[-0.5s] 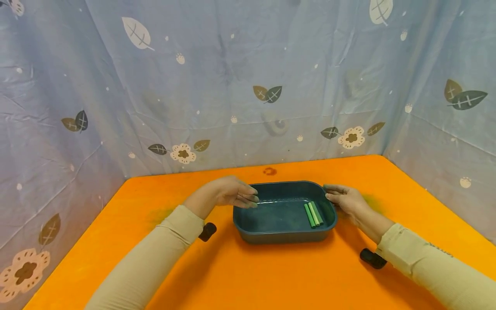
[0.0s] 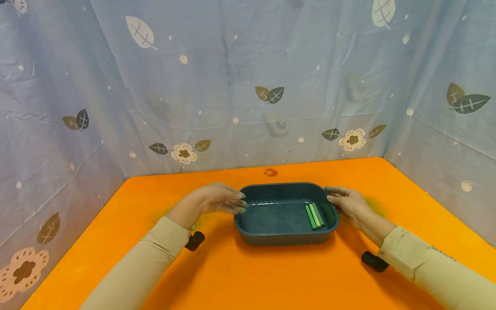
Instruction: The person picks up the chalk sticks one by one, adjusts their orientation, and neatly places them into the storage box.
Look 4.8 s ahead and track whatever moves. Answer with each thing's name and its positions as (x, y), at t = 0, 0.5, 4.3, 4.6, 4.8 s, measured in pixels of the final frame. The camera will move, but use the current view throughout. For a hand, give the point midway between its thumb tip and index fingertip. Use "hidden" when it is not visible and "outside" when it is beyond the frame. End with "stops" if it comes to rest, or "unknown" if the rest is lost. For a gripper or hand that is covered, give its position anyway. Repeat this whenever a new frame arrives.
left hand: (244, 198) (224, 200) unknown

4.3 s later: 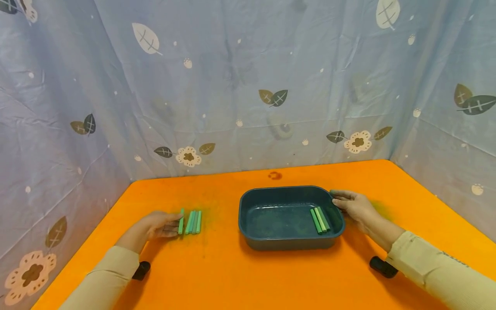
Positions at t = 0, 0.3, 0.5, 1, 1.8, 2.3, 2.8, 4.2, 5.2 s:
green chalk stick: hidden (183, 220) (186, 218) (196, 215) (220, 205) (242, 202) (262, 197) (297, 205) (311, 220)

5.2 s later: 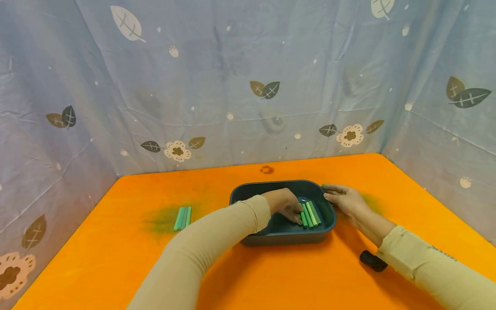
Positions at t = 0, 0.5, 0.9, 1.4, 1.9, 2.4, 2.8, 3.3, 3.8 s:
left hand: (305, 211) (303, 209) (295, 191) (266, 184) (243, 188) (224, 187) (207, 192) (187, 199) (175, 213)

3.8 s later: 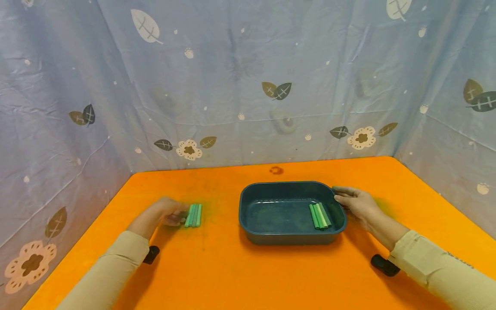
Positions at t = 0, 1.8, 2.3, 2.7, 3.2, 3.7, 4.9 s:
green chalk stick: (189, 216) hidden (190, 204) (203, 201) (217, 201) (234, 201) (281, 193)

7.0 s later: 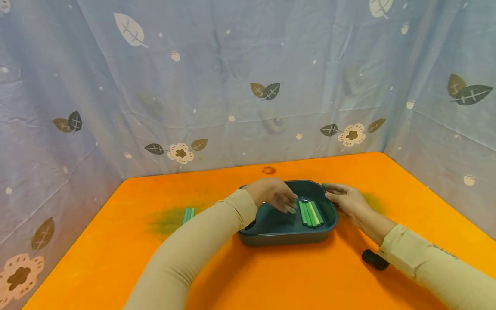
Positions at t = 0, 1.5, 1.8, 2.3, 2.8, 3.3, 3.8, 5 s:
left hand: (299, 201) (235, 202) (230, 202) (215, 204) (202, 205) (190, 209) (178, 217) (185, 220)

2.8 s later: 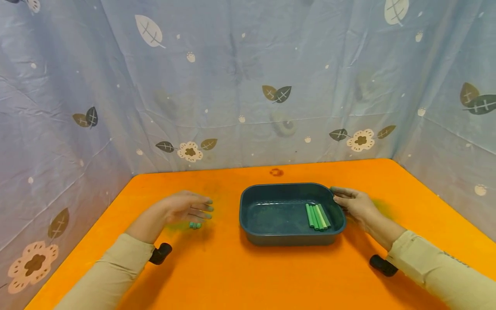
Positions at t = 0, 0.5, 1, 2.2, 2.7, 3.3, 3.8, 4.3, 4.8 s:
green chalk stick: (191, 226) (191, 226) (191, 226) (194, 217) (193, 214) (192, 210) (205, 208) (221, 208) (236, 205)
left hand: (212, 203) (200, 207) (187, 214) (194, 218) unknown

